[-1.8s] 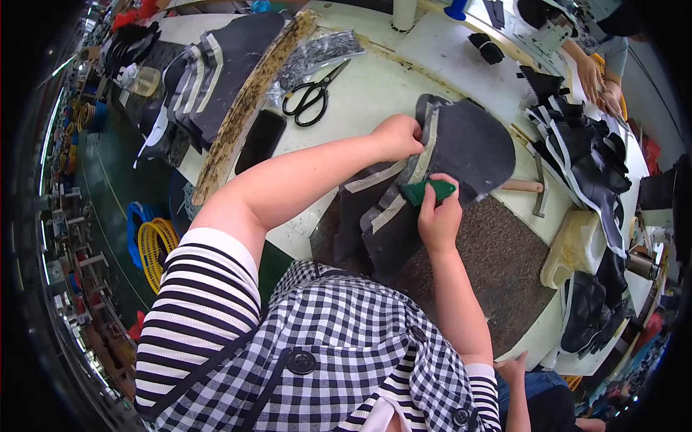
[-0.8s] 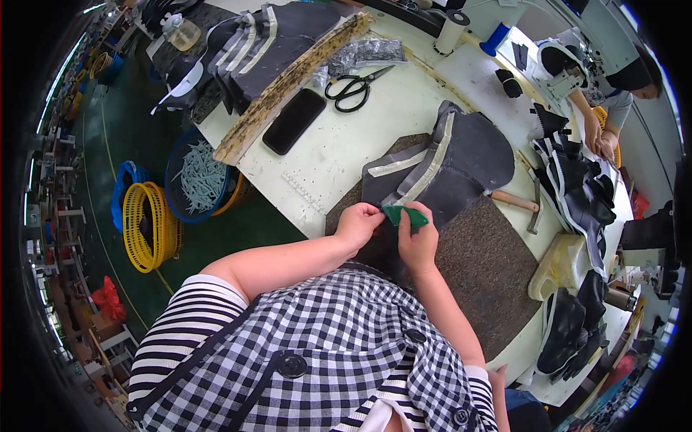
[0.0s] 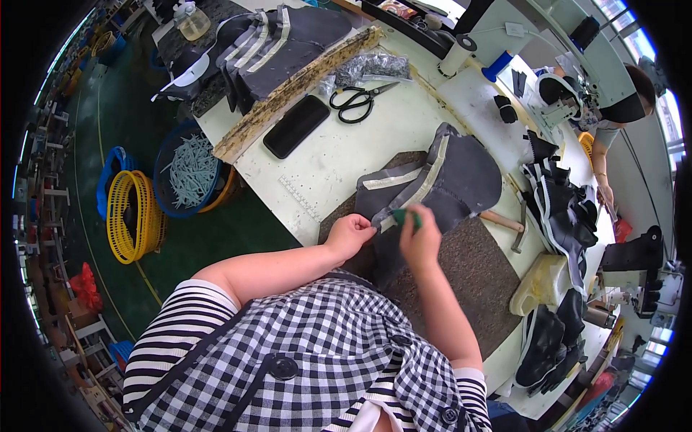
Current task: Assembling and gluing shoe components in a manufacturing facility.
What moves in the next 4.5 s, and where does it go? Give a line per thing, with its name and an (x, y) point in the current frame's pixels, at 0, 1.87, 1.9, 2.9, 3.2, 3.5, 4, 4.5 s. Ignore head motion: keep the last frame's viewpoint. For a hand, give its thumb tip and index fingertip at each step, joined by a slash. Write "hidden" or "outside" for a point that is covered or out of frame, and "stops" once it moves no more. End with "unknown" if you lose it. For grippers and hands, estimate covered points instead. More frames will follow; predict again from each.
green glue brush: (407, 218) (396, 236) (396, 236) (397, 247) (456, 300) (530, 321) (532, 319) (509, 273)
dark gray taped shoe upper: (446, 194) (477, 120) (475, 98) (336, 36) stops
dark gray taped shoe upper: (383, 188) (383, 188) (383, 188) (383, 188) (434, 208) (427, 199) (424, 193) (427, 200)
left hand: (375, 228)/(371, 229) (476, 37)/(477, 41) (465, 6)/(467, 10) (362, 161)/(370, 137) (361, 255)/(383, 227) (357, 272)/(382, 229) (388, 170)/(385, 166) (430, 142)/(420, 146)
right hand: (411, 213)/(412, 205) (402, 220)/(387, 216) (402, 221)/(387, 217) (416, 237)/(402, 226) (483, 295)/(472, 278) (539, 323)/(540, 319) (536, 319)/(541, 320) (519, 276)/(519, 272)

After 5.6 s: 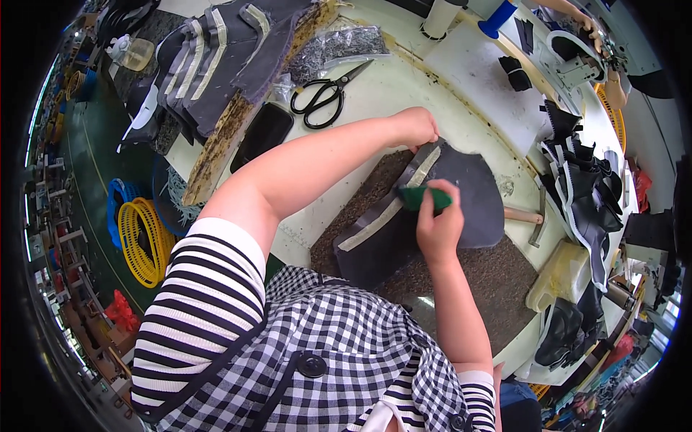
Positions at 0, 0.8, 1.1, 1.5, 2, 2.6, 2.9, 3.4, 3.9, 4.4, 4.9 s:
green glue brush: (423, 198) (370, 250) (440, 227) (397, 235) (446, 241) (448, 252) (447, 251) (478, 266) (554, 304) (557, 309) (557, 309)
dark gray taped shoe upper: (443, 194) (441, 215) (431, 211) (425, 203) (401, 246) outside (288, 18) (294, 5) stops
left hand: (435, 139)/(436, 141) (455, 147)/(454, 146) (447, 112)/(442, 123) (343, 260)/(339, 260) (364, 254)/(373, 231) (277, 2)/outside (279, 54)/(277, 54) (299, 170)/(300, 173) (364, 248)/(345, 257) (393, 323)/(409, 325) (352, 404)/(358, 396)
right hand: (433, 189)/(438, 182) (372, 249)/(376, 241) (438, 228)/(448, 222) (404, 232)/(411, 224) (456, 248)/(463, 238) (459, 261)/(467, 252) (458, 259)/(466, 251) (492, 274)/(499, 269) (558, 304)/(565, 311) (418, 338)/(425, 318) (355, 409)/(372, 406)

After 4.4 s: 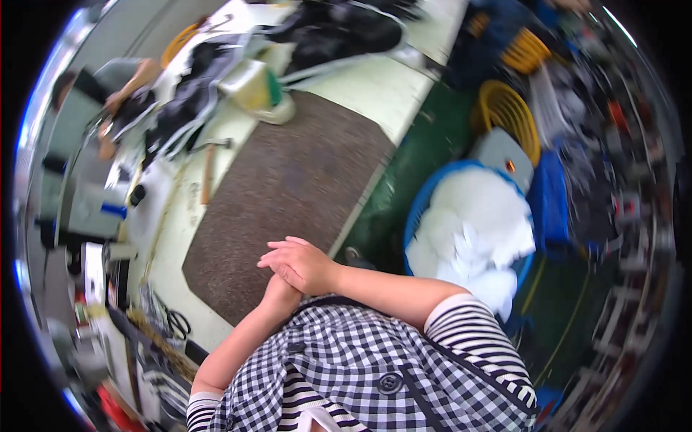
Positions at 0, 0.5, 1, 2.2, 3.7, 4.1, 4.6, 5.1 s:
stack of dark gray shoe uppers: hidden (508, 366) (508, 366) (511, 353) (456, 404) (228, 306) (217, 284) (217, 284)
dark gray pointed shoe upper: hidden hidden hidden hidden hidden (226, 260) (226, 219) (221, 216)
left hand: (304, 278)/(308, 260) (379, 332)/(397, 312) (431, 337)/(439, 315) (447, 379)/(436, 376) outside/(389, 385) (243, 307)/(225, 284) (239, 272)/(219, 261) (203, 241)/(208, 246)
right hand: (274, 269)/(263, 262) (413, 318)/(415, 294) (432, 366)/(459, 332) (482, 367)/(492, 353) (494, 385)/(485, 384) (309, 324)/(271, 324) (302, 275)/(273, 273) (290, 261)/(268, 264)

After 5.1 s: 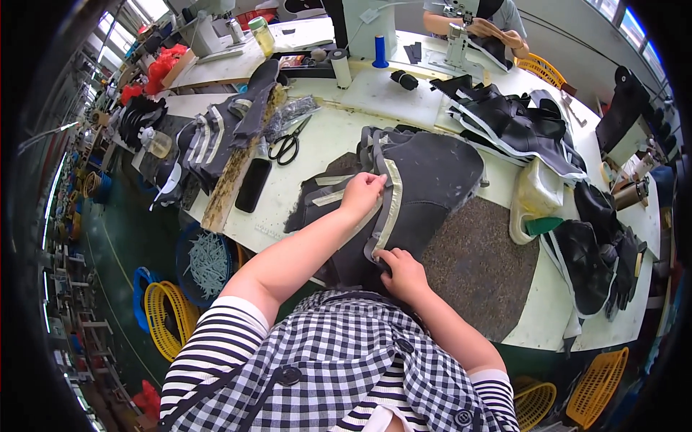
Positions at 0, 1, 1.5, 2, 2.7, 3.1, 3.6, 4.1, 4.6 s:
green glue brush: (542, 226) (542, 226) (542, 226) (545, 226) (402, 149) (402, 203) (387, 254) (503, 194) (526, 198)
dark gray pointed shoe upper: (416, 194) (419, 205) (418, 205) (416, 201) (423, 208) (428, 190) (424, 192) (418, 191) (408, 176)
left hand: (386, 178)/(380, 182) (384, 161)/(390, 165) (376, 158)/(384, 159) (374, 153)/(382, 157) (379, 155)/(387, 161) (380, 155)/(387, 159) (380, 151)/(389, 155) (375, 148)/(390, 158) (370, 166)/(372, 125)
right hand: (387, 274)/(380, 254) (384, 288)/(377, 278) (473, 272)/(475, 263) (545, 230)/(550, 236) (411, 152)/(413, 142) (411, 207)/(410, 197) (393, 256)/(393, 250) (515, 203)/(521, 198) (541, 206)/(543, 199)

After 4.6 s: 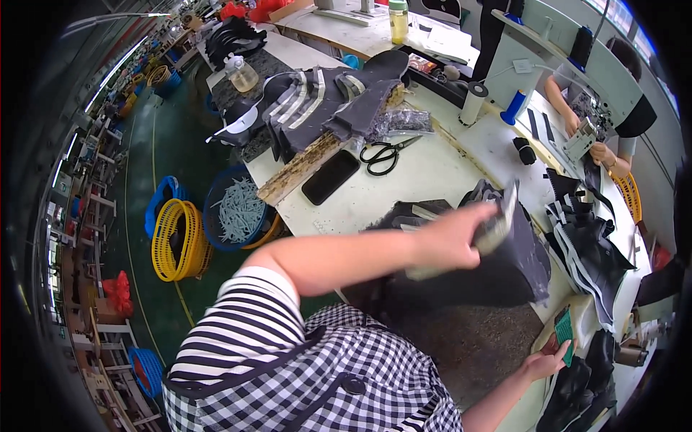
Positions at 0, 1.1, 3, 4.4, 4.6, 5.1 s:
green glue brush: (564, 333) (502, 218) (454, 255) (520, 310) (517, 312) (492, 326)
dark gray pointed shoe upper: (492, 265) (402, 104) stops
dark gray pointed shoe upper: hidden (467, 273) (477, 264) (464, 253) (450, 199) (457, 33)
left hand: (475, 252)/(496, 209) (470, 226)/(469, 227) (401, 284)/(393, 256) (428, 260)/(442, 231) (438, 171)/(448, 140) (436, 46)/(429, 21)
right hand: (570, 343)/(573, 336) (502, 223)/(505, 218) (446, 269)/(445, 260) (524, 320)/(531, 310) (521, 323)/(528, 314) (498, 331)/(505, 323)

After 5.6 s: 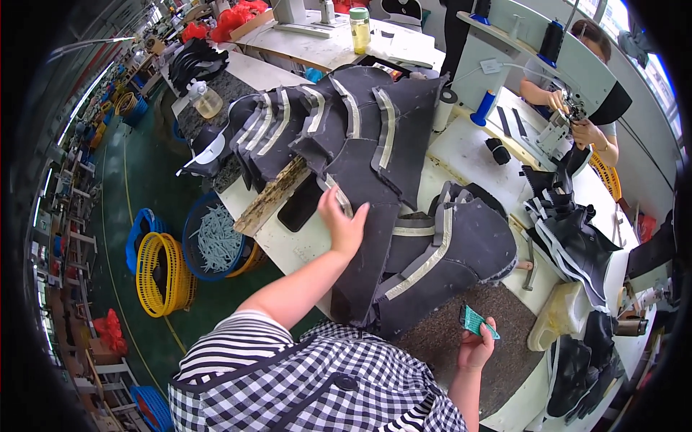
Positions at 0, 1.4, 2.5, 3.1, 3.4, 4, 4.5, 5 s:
green glue brush: (477, 323) (550, 342) (460, 237) (430, 280) (401, 294) (428, 280) (430, 235) (381, 317)
dark gray pointed shoe upper: (362, 216) (367, 138) stops
dark gray taped shoe upper: (454, 259) (450, 272) (449, 271) (454, 272) (447, 276) (437, 283) (438, 280) (439, 278)
left hand: (363, 203)/(332, 184) (430, 266)/(433, 243) (440, 219)/(441, 220) (412, 227)/(407, 223) (374, 302)/(368, 291) (368, 309)/(374, 294) (364, 313)/(373, 298) (364, 309)/(365, 300)
right hand: (484, 325)/(489, 317) (549, 345)/(554, 344) (469, 227)/(472, 221) (430, 281)/(434, 275) (400, 296)/(402, 293) (435, 280)/(436, 276) (436, 232)/(429, 222) (392, 319)/(388, 315)

